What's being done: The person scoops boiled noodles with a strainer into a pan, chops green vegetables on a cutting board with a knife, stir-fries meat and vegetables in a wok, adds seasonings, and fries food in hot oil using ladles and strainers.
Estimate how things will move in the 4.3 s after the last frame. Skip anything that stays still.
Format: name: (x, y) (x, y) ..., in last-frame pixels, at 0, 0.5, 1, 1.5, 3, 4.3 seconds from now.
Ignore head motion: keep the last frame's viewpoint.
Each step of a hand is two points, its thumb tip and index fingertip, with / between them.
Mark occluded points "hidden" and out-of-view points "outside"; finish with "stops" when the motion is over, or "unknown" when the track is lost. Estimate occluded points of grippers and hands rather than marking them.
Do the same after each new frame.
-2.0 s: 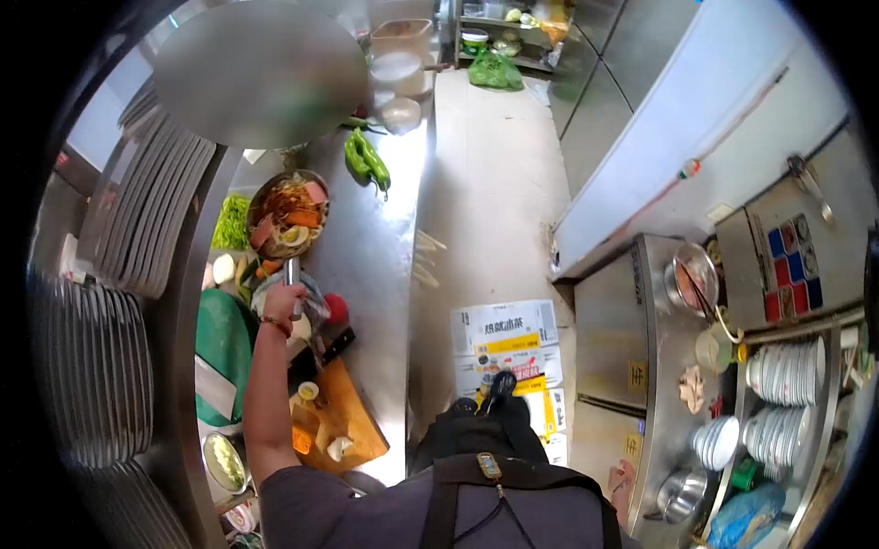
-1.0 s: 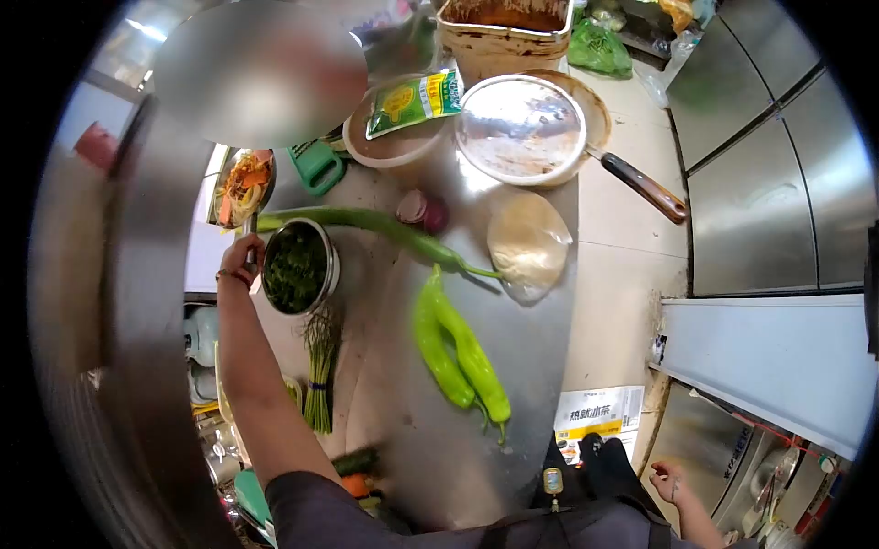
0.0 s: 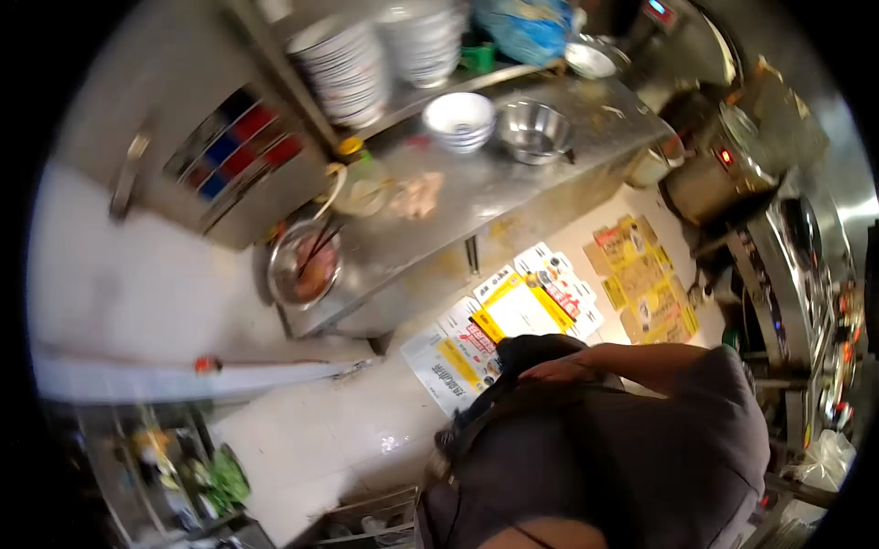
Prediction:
steel bowl of raw meat: (305, 265) (337, 220) hidden hidden (807, 191) (808, 188)
pair of dark chopsticks: (319, 244) hidden hidden hidden (738, 186) hidden
left hand: (443, 422)/(439, 410) (366, 183)/(353, 179) (502, 190)/(494, 190) (490, 168)/(486, 168) (803, 174)/(800, 171) (783, 180)/(779, 177)
right hand: (539, 402)/(527, 404) (674, 289)/(671, 284) (699, 302)/(697, 305) (668, 237)/(664, 233) (797, 198)/(802, 195) (801, 200)/(801, 192)

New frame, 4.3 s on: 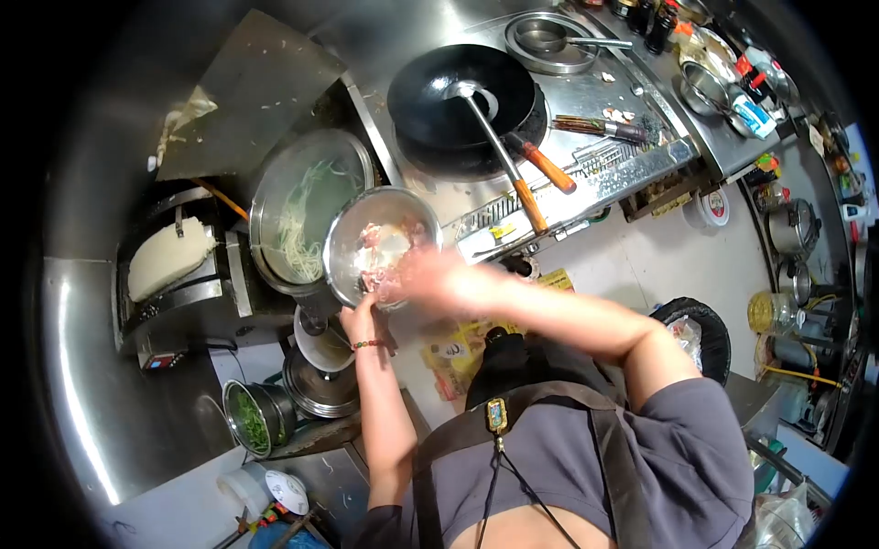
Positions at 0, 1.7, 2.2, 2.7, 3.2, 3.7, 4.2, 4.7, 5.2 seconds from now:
steel bowl of raw meat: (382, 247) (454, 145) (453, 164) (434, 231) (433, 247) (433, 216) (431, 207) (411, 249) (417, 246)
pair of dark chopsticks: hidden hidden (460, 266) (436, 297) (436, 319) (435, 288) (437, 274) (427, 310) (432, 306)
long steel ladle with wooden handle: (499, 151) hidden (698, 37) (562, 256) (537, 284) (572, 205) (544, 129) (542, 112) (570, 139)

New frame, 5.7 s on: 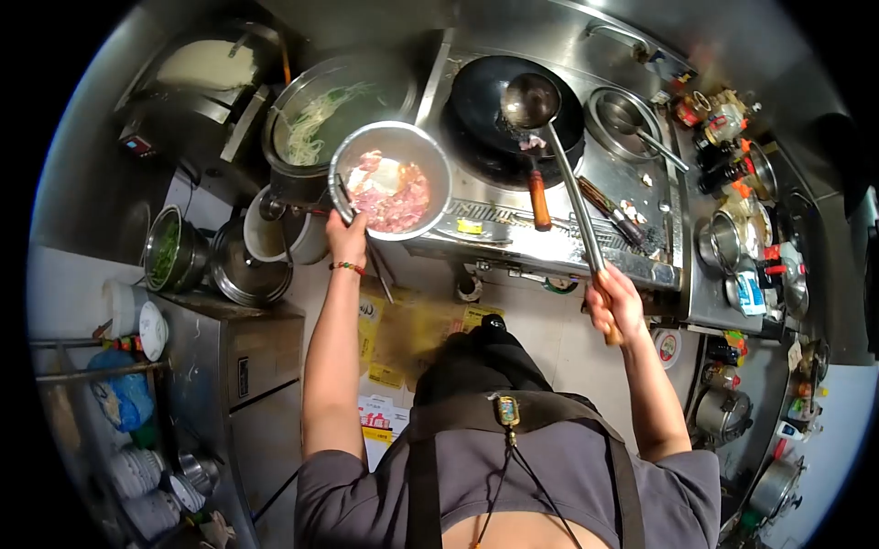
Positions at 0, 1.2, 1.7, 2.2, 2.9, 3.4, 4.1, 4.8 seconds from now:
steel bowl of raw meat: (390, 180) (411, 168) (414, 160) (402, 173) (338, 233) (296, 305) (307, 381) (230, 522)
pair of dark chopsticks: (367, 240) (366, 197) (373, 205) (354, 195) (324, 296) (305, 360) (330, 426) (256, 520)
long steel ladle with wooden handle: (570, 192) (470, 243) (476, 241) (521, 222) (560, 156) (546, 160) (553, 167) hidden
left hand: (364, 213)/(357, 202) (379, 201)/(373, 197) (382, 196)/(376, 185) (370, 200)/(365, 190) (319, 273)/(310, 260) (292, 341)/(281, 330) (326, 412)/(317, 408) (252, 519)/(254, 518)
right hand: (600, 275)/(587, 265) (514, 288)/(490, 292) (518, 298)/(513, 304) (585, 280)/(547, 277) (574, 196)/(575, 195) (569, 204)/(573, 201) (585, 210)/(589, 200) (335, 268)/(334, 255)

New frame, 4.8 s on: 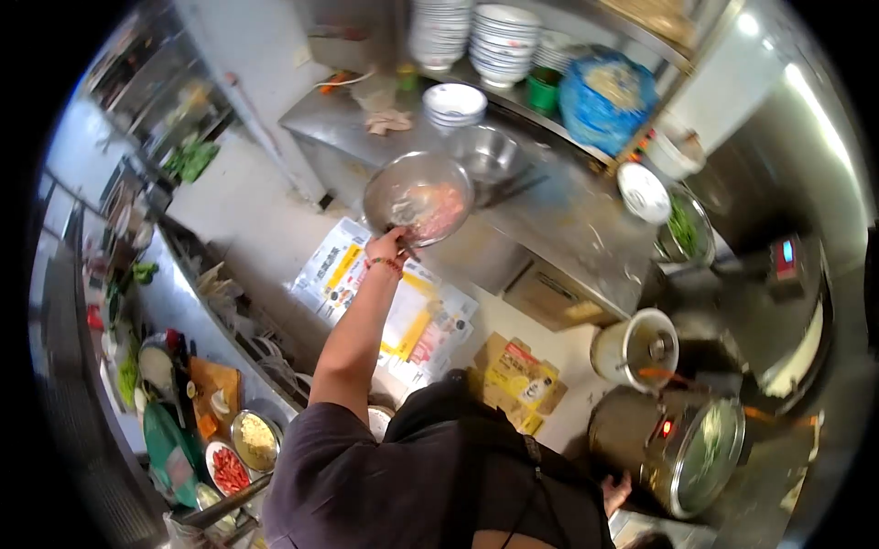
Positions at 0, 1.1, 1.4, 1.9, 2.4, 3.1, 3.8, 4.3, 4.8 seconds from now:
steel bowl of raw meat: (418, 199) (292, 96) (272, 105) hidden hidden hidden hidden hidden hidden
pair of dark chopsticks: (404, 243) (292, 124) (276, 106) hidden hidden hidden hidden hidden hidden
winter melon piece in plastic wrap: (159, 371) (159, 371) (159, 371) (161, 375) (161, 371) (167, 373) (146, 315) (149, 296) (149, 296)
small orange box: (205, 424) (205, 424) (205, 424) (205, 424) (205, 424) (205, 424) (205, 424) (211, 423) (217, 464)
left hand: (404, 230)/(402, 229) (283, 121)/(284, 131) (176, 319)/(173, 326) (196, 389)/(190, 407) (174, 429)/(173, 439) (190, 396)/(192, 421) (142, 324)/(141, 335) (207, 419)/(199, 443) (222, 399)/(218, 413)
right hand: (620, 481)/(626, 473) (343, 172)/(347, 169) (256, 212)/(252, 211) (146, 364)/(148, 365) (145, 351)/(149, 356) (147, 351)/(150, 350) (129, 306)/(132, 307) (132, 334)/(130, 339) (132, 312)/(127, 322)

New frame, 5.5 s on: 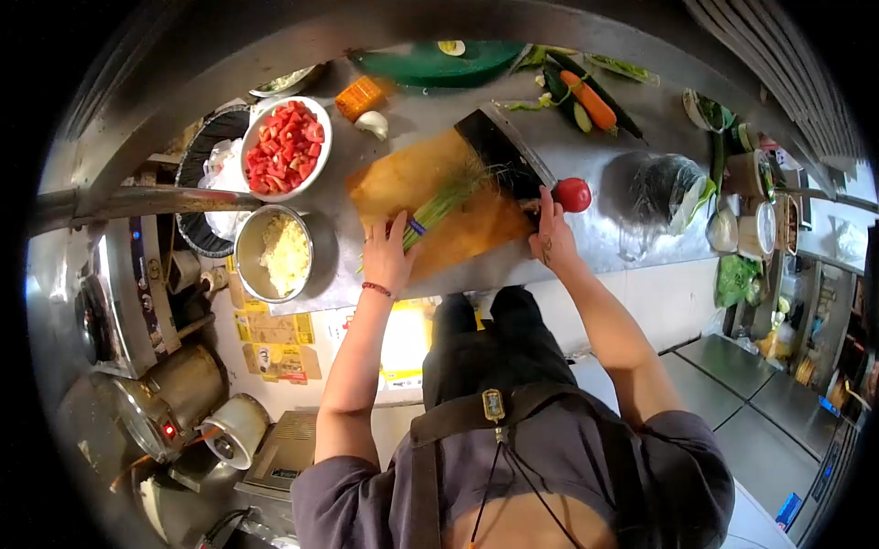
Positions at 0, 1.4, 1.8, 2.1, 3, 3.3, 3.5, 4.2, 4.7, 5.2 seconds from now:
black cleaver: (505, 154) (480, 229) (463, 241) (490, 192) (473, 125) stops
bunch of green garlic scapes: (429, 217) (413, 237) (418, 239) (426, 239) (409, 245) (402, 314) (302, 382) (232, 390) (214, 391) (379, 236)
garlic scape tips: hidden (463, 183) (463, 183) (463, 183) (463, 183) (463, 183) (463, 183) (445, 206) (151, 277) (183, 254)
blue tape band: (416, 226) (417, 222) (417, 222) (410, 219) (414, 229) (394, 284) hidden hidden hidden hidden
left hand: (410, 243)/(403, 214) (417, 257)/(402, 237) (421, 253)/(411, 243) (442, 249)/(406, 234) (418, 260)/(411, 241) (423, 306)/(425, 288) (315, 377)/(314, 337) (240, 397)/(243, 371) (229, 396)/(223, 363) (374, 269)/(364, 228)
right hand: (538, 235)/(541, 194) (518, 279)/(523, 276) (489, 293)/(493, 283) (523, 261)/(524, 230) (446, 241)/(438, 222) (417, 278)/(402, 260) (269, 317)/(251, 309) (467, 208)/(441, 191) (169, 285)/(148, 272) (443, 218)/(438, 203)

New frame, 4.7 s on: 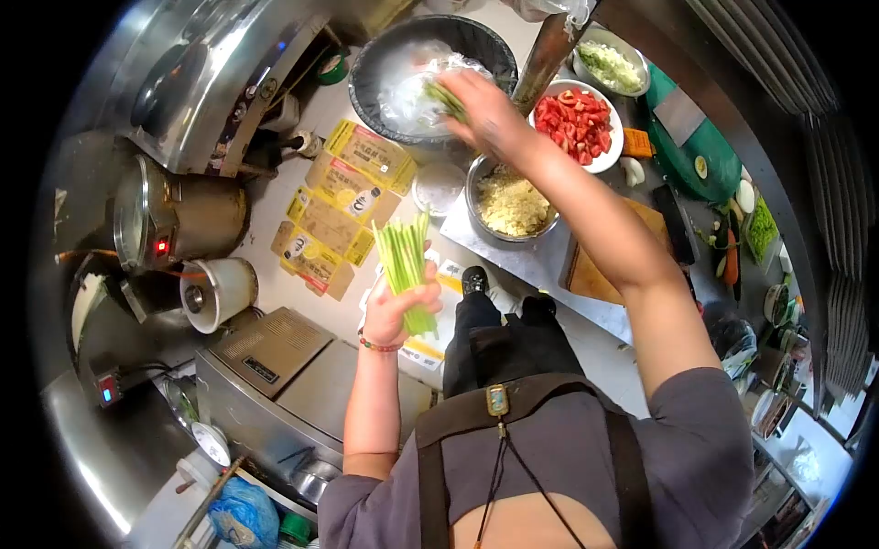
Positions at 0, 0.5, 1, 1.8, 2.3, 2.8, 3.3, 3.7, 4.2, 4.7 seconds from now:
black cleaver: (673, 225) (673, 225) (677, 226) (693, 308) (680, 313) (687, 309) (676, 281) (684, 298) (679, 300) (675, 298)
bunch of green garlic scapes: (407, 272) (617, 258) (624, 255) (620, 259) (620, 261) (615, 248) (615, 248) (631, 258) (624, 254) (623, 249)
garlic scape tips: (446, 99) (495, 120) (535, 142) stops
left hand: (426, 290)/(427, 248) (596, 274)/(612, 243) (630, 276)/(633, 267) (615, 264)/(615, 259) (618, 254)/(614, 252) (661, 263)/(659, 257) (658, 269)/(660, 264) (636, 306)/(654, 267) (625, 273)/(626, 270) (664, 272)/(660, 269)
right hand: (452, 126)/(447, 91) (660, 280)/(662, 269) (688, 296)/(700, 277) (683, 350)/(684, 352) (672, 356)/(673, 361) (678, 352)/(679, 354) (679, 328)/(685, 322) (683, 344)/(688, 340) stops

